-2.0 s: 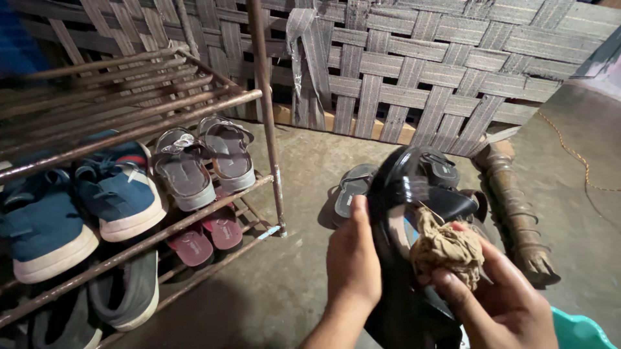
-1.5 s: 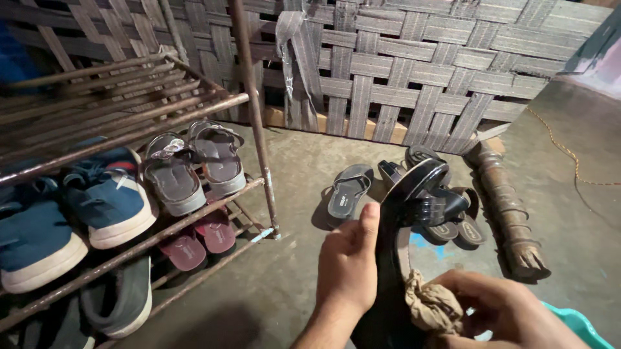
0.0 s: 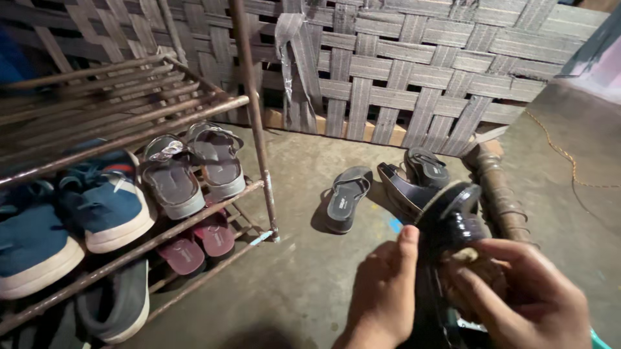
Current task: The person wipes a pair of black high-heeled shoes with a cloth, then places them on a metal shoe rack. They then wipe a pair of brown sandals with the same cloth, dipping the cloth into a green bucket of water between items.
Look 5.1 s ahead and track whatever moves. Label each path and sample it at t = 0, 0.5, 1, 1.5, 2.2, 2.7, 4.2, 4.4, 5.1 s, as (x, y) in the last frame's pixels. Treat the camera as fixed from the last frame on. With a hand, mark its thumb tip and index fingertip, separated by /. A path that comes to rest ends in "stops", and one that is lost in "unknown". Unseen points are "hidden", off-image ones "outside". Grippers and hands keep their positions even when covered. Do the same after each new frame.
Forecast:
black wedge-heeled sandal: (441, 276) (427, 267) (461, 274) (454, 291) (441, 303) (462, 268) (415, 259) (427, 269) (384, 255)
crumpled tan cloth: (474, 275) (454, 256) (479, 252) (513, 236) (488, 248) (509, 221) (515, 281) (515, 268) (443, 268)
left hand: (409, 230)/(415, 266) (390, 215)/(404, 251) (416, 230)/(419, 267) (434, 239)/(407, 276) (442, 258)/(403, 274) (408, 215)/(425, 260) (327, 220)/(391, 208) (345, 223)/(411, 227) (329, 199)/(358, 222)
right hand: (464, 281)/(473, 254) (466, 289)/(482, 233) (475, 274)/(504, 245) (516, 278)/(526, 222) (509, 292)/(497, 251) (519, 268)/(513, 227) (460, 293)/(460, 267) (482, 275)/(478, 252) (452, 296)/(446, 260)

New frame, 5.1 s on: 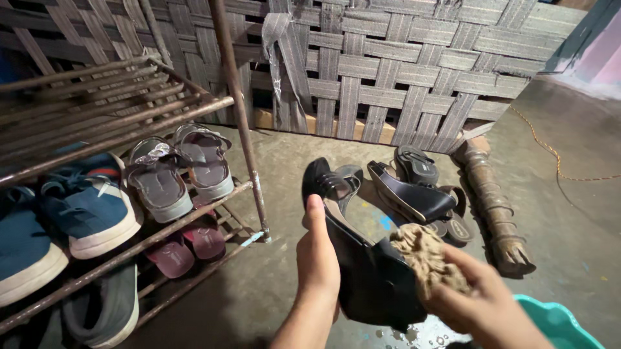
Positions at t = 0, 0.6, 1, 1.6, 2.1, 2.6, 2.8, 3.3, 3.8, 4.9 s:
black wedge-heeled sandal: (357, 250) (355, 247) (338, 239) (373, 294) stops
crumpled tan cloth: (427, 260) (405, 280) (373, 304) (393, 234) (390, 250) hidden hidden hidden hidden (304, 235)
left hand: (310, 198)/(342, 220) (327, 210)/(320, 229) (368, 247)/(349, 248) (362, 243)/(350, 243) (367, 241)/(353, 242) (331, 213)/(327, 201) (292, 202)/(295, 192) (242, 208)/(264, 191) (243, 208)/(261, 194) (251, 207)/(264, 195)
right hand: (436, 287)/(430, 252) (393, 300)/(395, 276) (365, 327)/(375, 286) (392, 252)/(414, 217) (390, 236)/(407, 226) (332, 265)/(333, 243) (326, 271)/(335, 231) (342, 219)/(347, 216) (310, 272)/(314, 259) (300, 252)/(294, 236)

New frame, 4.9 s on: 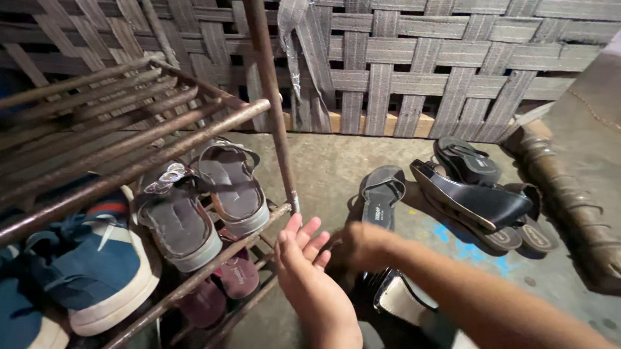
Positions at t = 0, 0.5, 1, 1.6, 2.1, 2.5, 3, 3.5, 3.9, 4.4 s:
black wedge-heeled sandal: (472, 200) (458, 196) (487, 168) (423, 263) (451, 258) (462, 258) (454, 263) (530, 336) outside outside
crumpled tan cloth: (342, 254) (463, 241) (498, 229) (552, 340) (509, 320) (537, 331) (513, 347) (575, 330) outside outside
left hand: (284, 237)/(297, 216) (345, 226)/(354, 209) (435, 235)/(417, 235) (431, 259)/(402, 273) (479, 262)/(386, 239) (466, 261)/(452, 252) (439, 246)/(415, 236) (492, 270)/(479, 278) (550, 327)/(516, 327) outside
right hand: (340, 276)/(329, 256) (486, 228)/(484, 181) (511, 227)/(545, 173) (584, 321)/(563, 292) outside/(510, 288) outside/(531, 313) outside/(505, 340) outside/(570, 309) outside outside

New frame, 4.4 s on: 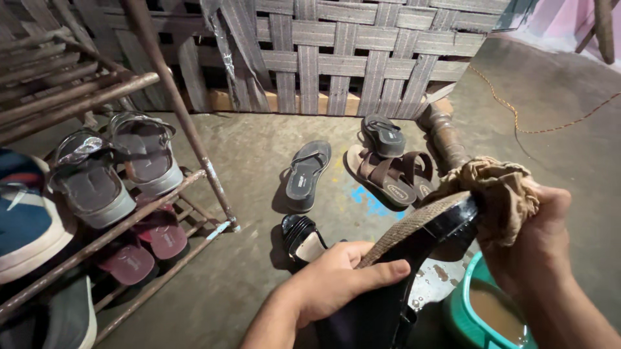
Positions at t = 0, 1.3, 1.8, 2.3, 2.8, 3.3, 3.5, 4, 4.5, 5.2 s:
black wedge-heeled sandal: (398, 267) (316, 207) (291, 193) (338, 198) (360, 220) (402, 246) (407, 252) (359, 232) (294, 217) (283, 206)
crumpled tan cloth: (497, 194) (397, 278) (398, 254) (425, 239) (445, 232) (468, 201) (446, 205) (423, 204) (365, 259) (344, 267)
left hand: (403, 270)/(403, 276) (266, 192)/(308, 192) (258, 192)/(287, 187) (296, 210)/(343, 190) (307, 204)/(363, 193) (363, 221)/(414, 235) (368, 218)/(433, 250) (302, 203)/(353, 209) (245, 204)/(304, 194) (240, 195)/(278, 187)
right hand: (539, 187)/(498, 184) (407, 260)/(376, 254) (435, 269)/(424, 239) (451, 240)/(461, 224) (471, 226)/(442, 208) (511, 189)/(472, 181) (469, 189)/(436, 189) (465, 210)/(435, 199) (379, 313)/(365, 256) (350, 343)/(329, 259)

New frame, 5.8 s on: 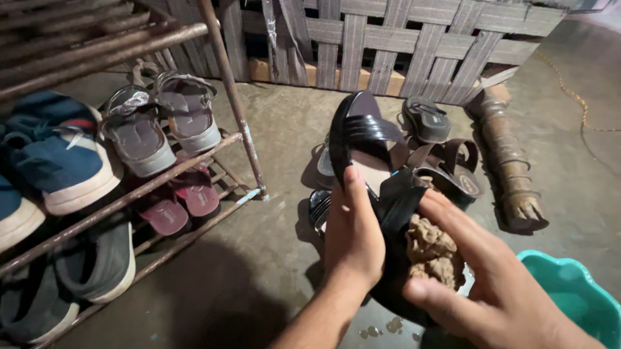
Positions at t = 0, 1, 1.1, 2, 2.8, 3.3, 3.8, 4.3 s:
black wedge-heeled sandal: (386, 194) outside outside outside (297, 9) outside (347, 5) outside
crumpled tan cloth: (433, 252) (410, 66) (372, 121) (334, 158) hidden (351, 45) (398, 88) (415, 76)
left hand: (349, 170)/(350, 159) outside outside outside outside outside outside/(322, 46) outside
right hand: (413, 284)/(417, 196) (454, 139)/outside (375, 186)/outside (402, 233)/(314, 76) unknown

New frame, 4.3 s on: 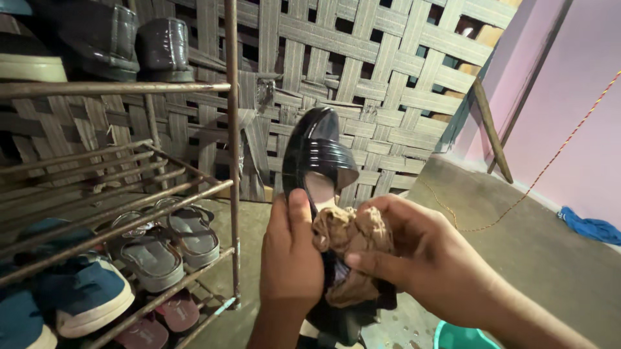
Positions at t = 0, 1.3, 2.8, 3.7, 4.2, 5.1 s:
black wedge-heeled sandal: (325, 208) (364, 229) (345, 233) (326, 238) (304, 268) (334, 284)
crumpled tan cloth: (353, 247) (407, 104) (391, 197) (413, 289) (388, 309) hidden
left hand: (298, 193)/(309, 203) (334, 195)/(341, 200) (295, 202)/(338, 211) (268, 219)/(311, 200) (264, 250)/(286, 248) (312, 261)/(322, 277)
right hand: (361, 260)/(360, 224) (411, 110)/(394, 80) (402, 172)/(376, 178) (387, 278)/(360, 286) (390, 303)/(384, 304) (353, 317)/(354, 283)

